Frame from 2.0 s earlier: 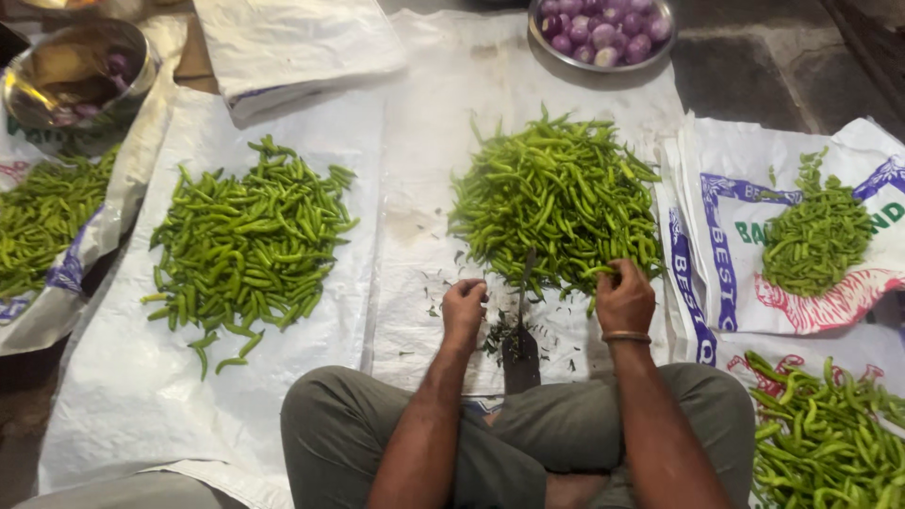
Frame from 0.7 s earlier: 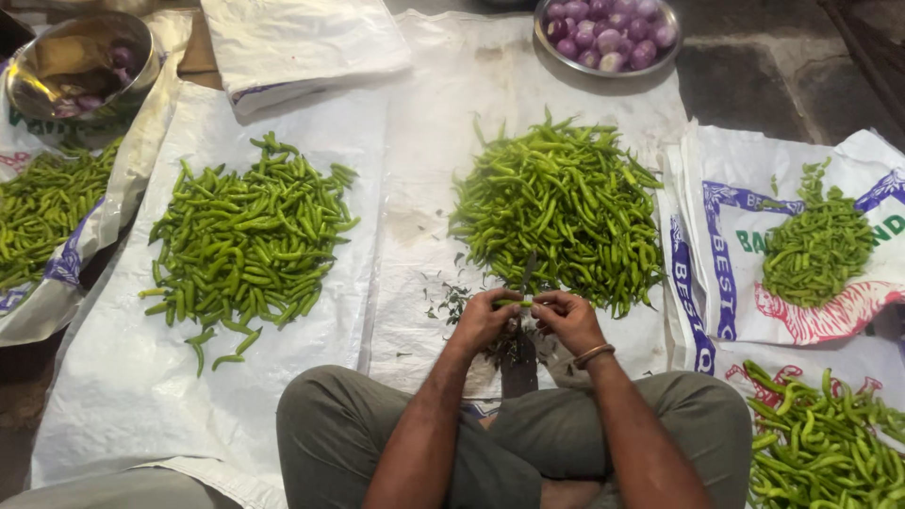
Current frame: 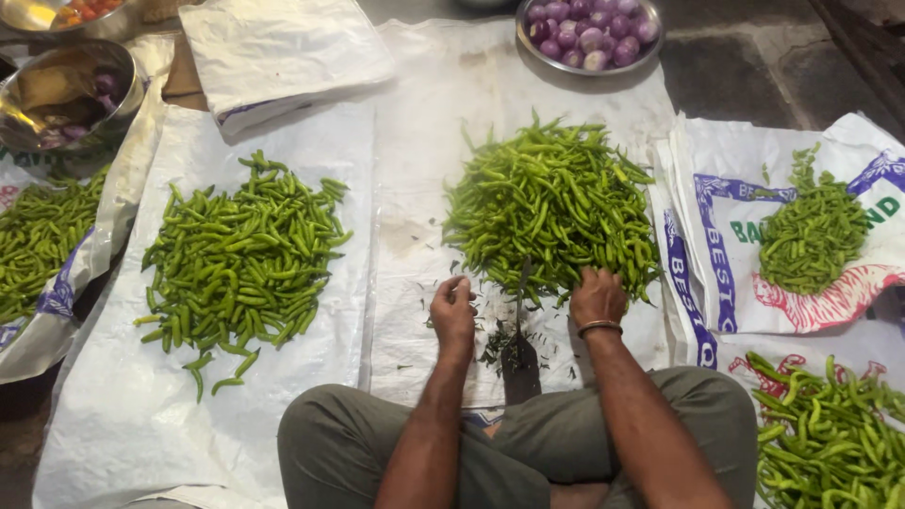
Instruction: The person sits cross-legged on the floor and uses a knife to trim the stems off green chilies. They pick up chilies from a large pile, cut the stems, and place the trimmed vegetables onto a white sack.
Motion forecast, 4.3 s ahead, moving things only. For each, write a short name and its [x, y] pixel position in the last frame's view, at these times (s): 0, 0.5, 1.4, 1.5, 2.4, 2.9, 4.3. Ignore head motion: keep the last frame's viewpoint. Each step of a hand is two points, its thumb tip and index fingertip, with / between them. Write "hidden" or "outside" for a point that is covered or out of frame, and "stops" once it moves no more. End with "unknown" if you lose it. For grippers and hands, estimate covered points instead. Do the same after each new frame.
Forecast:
green chili: hidden [543, 303] [508, 320] [510, 316] hidden hidden hidden
green chili: hidden hidden hidden hidden hidden [525, 305] [363, 252]
left hand: [461, 283]/[463, 281] [496, 306]/[497, 306] [513, 326]/[515, 315] [512, 322]/[514, 313] [459, 286]/[455, 282] [490, 297]/[493, 300] [390, 275]/[374, 274]
right hand: [575, 288]/[582, 273] [533, 308]/[534, 301] [526, 317]/[526, 305] [525, 320]/[523, 307] [585, 288]/[583, 282] [534, 308]/[525, 305] [640, 268]/[650, 262]

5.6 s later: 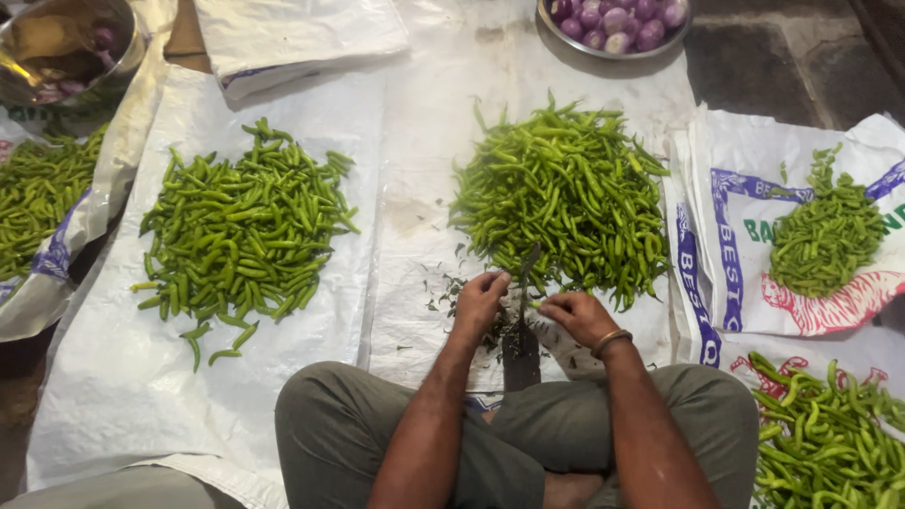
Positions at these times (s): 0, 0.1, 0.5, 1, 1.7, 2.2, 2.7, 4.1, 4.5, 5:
green chili: [537, 304] [539, 298] [547, 296] [537, 309] [518, 296] hidden hidden hidden hidden hidden
green chili: hidden hidden hidden hidden hidden hidden [580, 303] [546, 297] [528, 302] [519, 291]
left hand: [506, 277]/[505, 278] [514, 282]/[512, 277] [519, 289]/[520, 288] [521, 322]/[508, 308] [522, 297]/[522, 291] [373, 255]/[379, 253] [472, 274]/[472, 273] [520, 295]/[522, 294] [530, 318]/[531, 302] [522, 298]/[522, 292]
right hand: [543, 310]/[544, 309] [546, 303]/[550, 297] [545, 298]/[548, 292] [540, 310]/[537, 301] [532, 299]/[537, 293] [631, 257]/[632, 255] [579, 294]/[582, 282] [562, 299]/[558, 299] [556, 300]/[550, 298] [536, 293]/[534, 290]

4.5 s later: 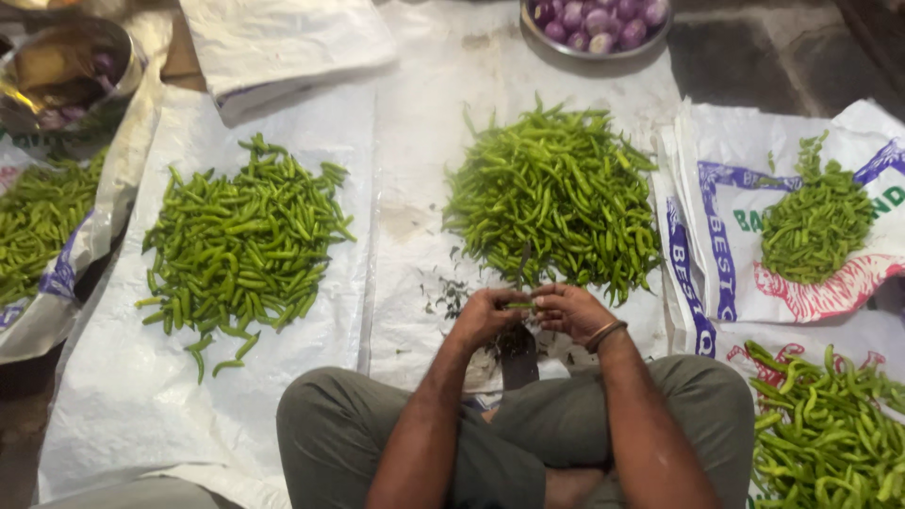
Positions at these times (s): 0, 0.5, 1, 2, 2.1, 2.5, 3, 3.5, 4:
green chili: hidden hidden [560, 287] [541, 293] [539, 295] [533, 304] [514, 301] hidden hidden
left hand: [521, 319]/[521, 304] [513, 299]/[513, 294] [402, 265]/[411, 266] [506, 298]/[507, 292] [507, 300]/[509, 296] [510, 323]/[500, 321] [512, 304]/[511, 298] [388, 268]/[396, 267] [451, 270]/[455, 271]
right hand: [546, 300]/[541, 298] [527, 294]/[525, 291] [568, 258]/[574, 258] [532, 297]/[531, 292] [532, 299]/[529, 295] [532, 306]/[527, 300] [529, 305]/[529, 300] [610, 251]/[609, 250] [577, 290]/[576, 282]

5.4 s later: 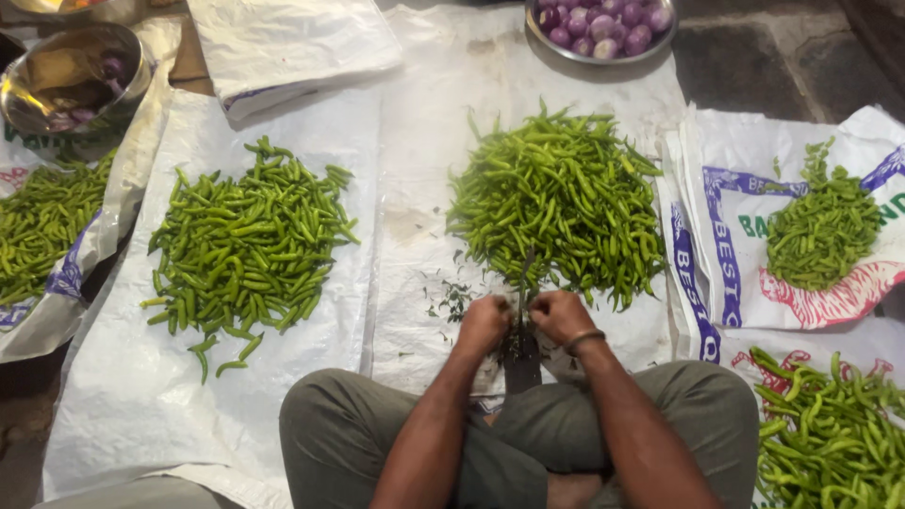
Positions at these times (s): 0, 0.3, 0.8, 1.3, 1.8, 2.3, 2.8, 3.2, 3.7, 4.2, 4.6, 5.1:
green chili: hidden hidden hidden [558, 295] [529, 297] [519, 310] hidden hidden hidden hidden hidden hidden
green chili: hidden hidden hidden hidden hidden hidden hidden [587, 234] [543, 299] [545, 308] [516, 303] hidden
left hand: [515, 309]/[512, 308] [377, 255]/[385, 254] [455, 273]/[461, 275] [515, 305]/[515, 300] [522, 313]/[521, 299] [516, 311]/[514, 310] [434, 266]/[437, 264] [446, 271]/[455, 272] [508, 302]/[507, 291] [501, 326]/[492, 327] [516, 309]/[516, 300] [372, 277]/[373, 275]
right hand: [536, 308]/[536, 302] [630, 254]/[631, 248] [554, 277]/[569, 267] [539, 301]/[541, 298] [543, 304]/[538, 292] [532, 306]/[530, 304] [557, 248]/[560, 236] [602, 243]/[604, 235] [561, 297]/[560, 297] [560, 302]/[558, 301] [536, 306]/[530, 302] [641, 260]/[658, 250]

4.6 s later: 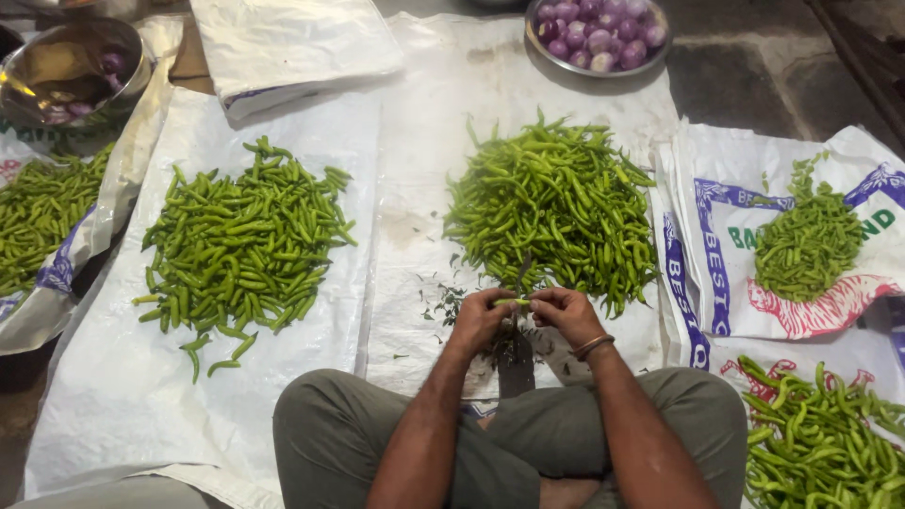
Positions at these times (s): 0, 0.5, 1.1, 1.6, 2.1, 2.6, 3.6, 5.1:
green chili: hidden hidden hidden [577, 264] [542, 297] [541, 300] [507, 298] hidden
left hand: [513, 306]/[513, 298] [373, 270]/[373, 269] [467, 271]/[470, 271] [476, 278]/[479, 278] [507, 302]/[508, 297] [510, 304]/[509, 304] [509, 301]/[514, 299] [493, 292]/[495, 293]
right hand: [532, 305]/[527, 301] [635, 263]/[652, 254] [556, 248]/[563, 234] [571, 268]/[562, 262] [533, 305]/[534, 294] [530, 307]/[536, 298] [529, 303]/[524, 299] [557, 326]/[555, 319]

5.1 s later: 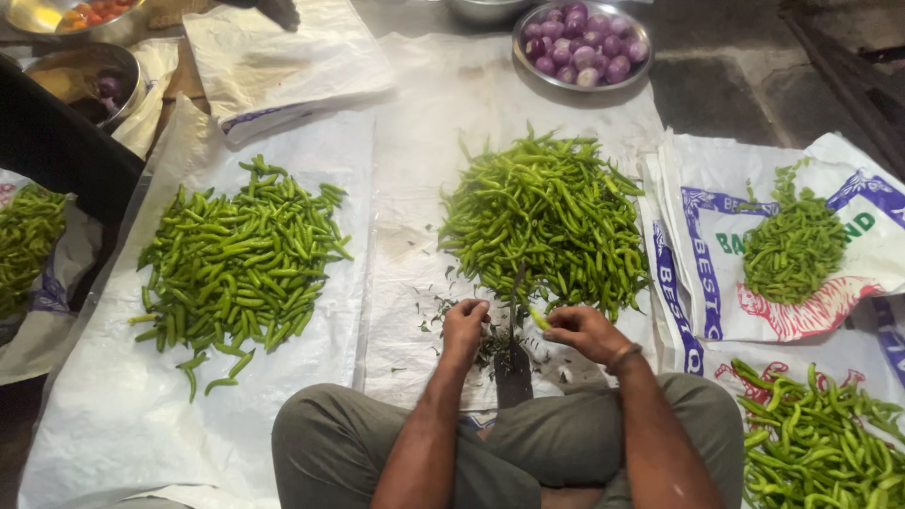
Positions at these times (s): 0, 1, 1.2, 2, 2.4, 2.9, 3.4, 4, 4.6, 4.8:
green chili: [540, 320] [516, 318] [507, 309] hidden hidden hidden hidden hidden hidden hidden
green chili: hidden hidden hidden hidden [553, 280] [616, 277] hidden hidden hidden hidden
green chili: hidden hidden hidden hidden hidden hidden hidden [546, 311] [538, 314] [526, 316]
left hand: [484, 303]/[487, 303] [518, 324]/[518, 311] [510, 316]/[510, 306] [464, 288]/[465, 286] [521, 306]/[525, 307] [524, 321]/[529, 325] [493, 313]/[486, 302] [493, 307]/[492, 304] [503, 316]/[499, 316] [507, 333]/[499, 317]
right hand: [548, 334]/[546, 326] [530, 324]/[536, 300] [528, 315]/[527, 306] [562, 287]/[572, 283] [559, 288]/[558, 286] [624, 279]/[618, 275] [553, 290]/[563, 278] [540, 312]/[539, 302] [528, 319]/[527, 316] [530, 319]/[525, 305]

